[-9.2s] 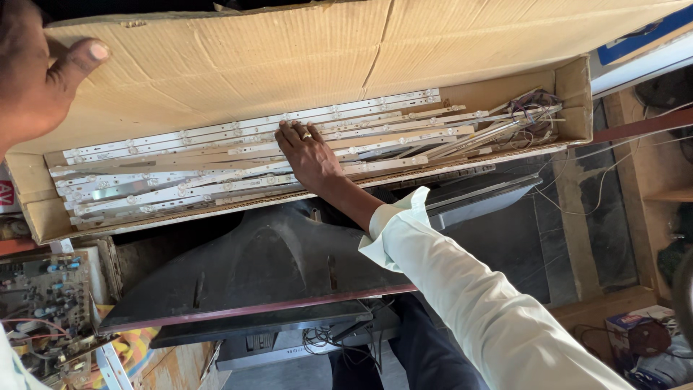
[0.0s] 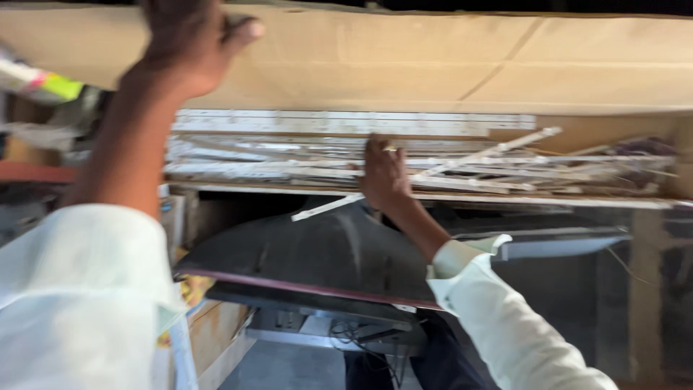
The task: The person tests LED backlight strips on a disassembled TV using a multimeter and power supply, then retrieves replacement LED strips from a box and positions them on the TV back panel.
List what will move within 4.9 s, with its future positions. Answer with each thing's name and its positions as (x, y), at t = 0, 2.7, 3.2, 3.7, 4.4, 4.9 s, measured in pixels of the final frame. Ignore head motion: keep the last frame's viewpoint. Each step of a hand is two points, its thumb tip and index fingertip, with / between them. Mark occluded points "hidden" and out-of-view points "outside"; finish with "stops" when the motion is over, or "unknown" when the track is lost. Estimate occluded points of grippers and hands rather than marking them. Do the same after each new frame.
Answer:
long cardboard box lid: (433, 60) (390, 63) (294, 131) stops
white LED strip with round lenses: hidden (398, 122) (376, 115) (343, 163) (339, 195) (327, 216)
white LED strip with arrow mark: hidden (393, 124) (358, 128) (354, 181) (335, 203) (339, 209)
thin off-white LED strip: (431, 172) (418, 166) stops
left hand: (258, 31)/(218, 15) (262, 37)/(226, 4) (269, 129)/(254, 135) (298, 162)/(295, 158) (285, 188)/(294, 181) (291, 199)/(284, 184)
right hand: (359, 176)/(371, 136) (357, 132)/(338, 114) (368, 124)/(350, 104) (369, 161)/(364, 150) (361, 199)/(350, 185) (352, 217)/(344, 212)

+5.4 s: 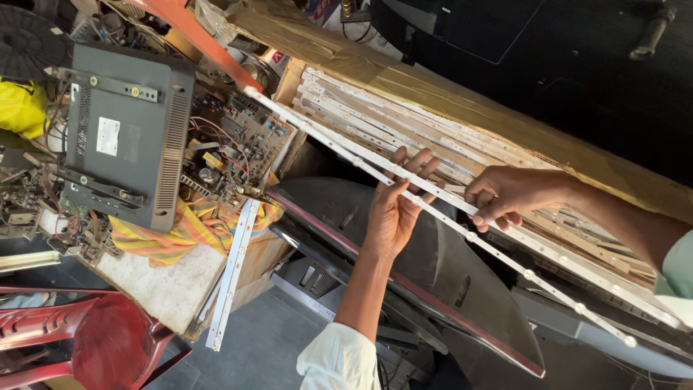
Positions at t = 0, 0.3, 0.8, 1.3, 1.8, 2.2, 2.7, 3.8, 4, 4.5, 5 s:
long cardboard box lid: (471, 112) (471, 112) (471, 112) (471, 112) (471, 112) (572, 94) (553, 95) (516, 100) (517, 99) (518, 89) (503, 98)
white LED strip with round lenses: (422, 205) (400, 199) (400, 198) (406, 209) (404, 217) (386, 203) (397, 209) (387, 201) (385, 200) (395, 205) (399, 208)
white LED strip with arrow mark: (460, 204) (462, 208) (457, 213) (456, 216) (452, 220) (430, 204) (452, 215) (439, 207) (438, 208) (445, 211) (446, 213)
left hand: (407, 179)/(405, 150) (389, 177)/(392, 149) (397, 176)/(406, 158) (398, 181)/(406, 162) (398, 189)/(405, 175) (396, 186)/(404, 171) stops
right hand: (476, 223)/(486, 222) (477, 226)/(489, 224) (473, 234)/(476, 229) (471, 234)/(478, 234) (494, 197)/(489, 196) (568, 164)/(537, 155) (540, 159)/(526, 150) (508, 154)/(507, 134) (505, 154)/(505, 135) (498, 151)/(491, 135) (482, 156)/(481, 143)

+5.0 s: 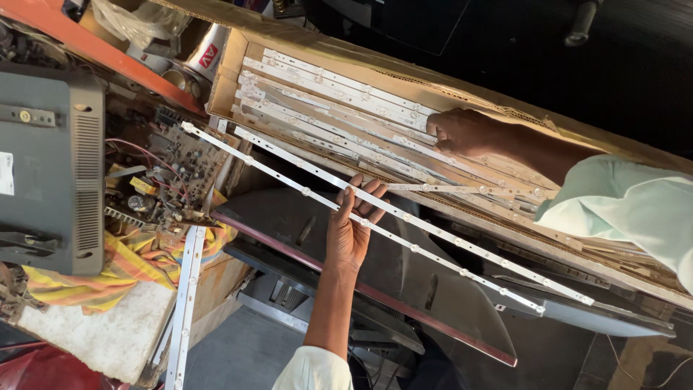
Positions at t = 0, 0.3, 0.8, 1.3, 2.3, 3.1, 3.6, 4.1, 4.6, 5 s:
long cardboard box lid: (449, 92) (450, 93) (450, 90) (428, 86) (286, 163) stops
white LED strip with round lenses: (357, 218) (358, 218) (365, 221) (362, 220) (347, 214) (346, 211) (347, 214) (354, 218) (343, 217) (346, 217)
white LED strip with arrow mark: (406, 217) (406, 216) (412, 218) (410, 217) (387, 212) (389, 208) (380, 204) (386, 203) (373, 193) (371, 190)
white LED strip with round lenses: (466, 160) (460, 164) (437, 154) (422, 145) (435, 210) (402, 196) (365, 196) (368, 202) (364, 197) (361, 199)
left hand: (349, 193)/(361, 177) (348, 192)/(361, 177) (349, 191)/(363, 178) (349, 190)/(363, 179) (348, 193)/(355, 188) (350, 190)/(359, 179) (351, 194)/(354, 175) (340, 193)/(350, 171) (325, 204)/(332, 170) (330, 203)/(342, 169)
right hand: (436, 152)/(435, 138) (431, 159)/(427, 142) (426, 157)/(427, 155) (415, 148)/(408, 143) (423, 207)/(415, 199) (417, 211)/(412, 210) (411, 225)/(404, 218) (409, 220)/(406, 214) (401, 216)/(403, 207) (400, 214)/(398, 207)

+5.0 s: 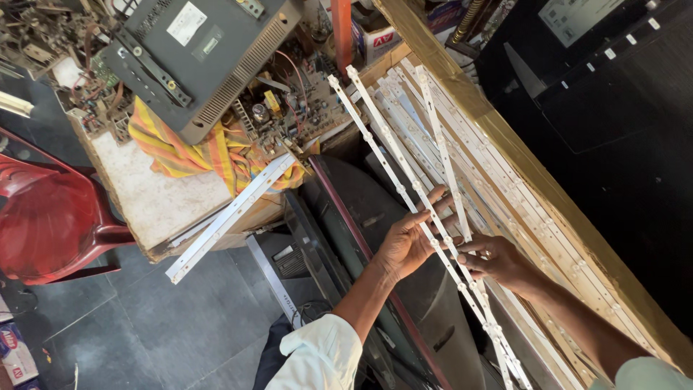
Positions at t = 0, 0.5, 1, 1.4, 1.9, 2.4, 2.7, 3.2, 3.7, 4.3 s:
white LED strip with round lenses: (426, 230) (426, 230) (431, 229) (439, 234) (438, 231) (440, 234) (443, 239) (442, 240) (447, 249) (451, 267)
white LED strip with arrow mark: (463, 222) (463, 220) (467, 224) (470, 230) (471, 231) (477, 236) (480, 248) (507, 294) (515, 309) (482, 279)
white LED strip with round lenses: (439, 224) (436, 228) (435, 225) (441, 233) (442, 229) (450, 236) (454, 241) (453, 244) (456, 248) (460, 267)
left hand: (427, 211)/(444, 190) (428, 210)/(452, 194) (429, 208)/(455, 195) (436, 210)/(462, 198) (440, 210)/(464, 203) (443, 212)/(468, 203) (443, 211)/(468, 204) (440, 210)/(464, 203) stops
right hand: (459, 258)/(455, 251) (459, 261)/(452, 252) (461, 260)/(456, 257) (467, 270)/(461, 266) (466, 276)/(463, 273) (470, 275)/(469, 277) (483, 297)/(471, 289) (515, 343)/(506, 341) (505, 347)/(504, 346) (477, 313)/(473, 311)

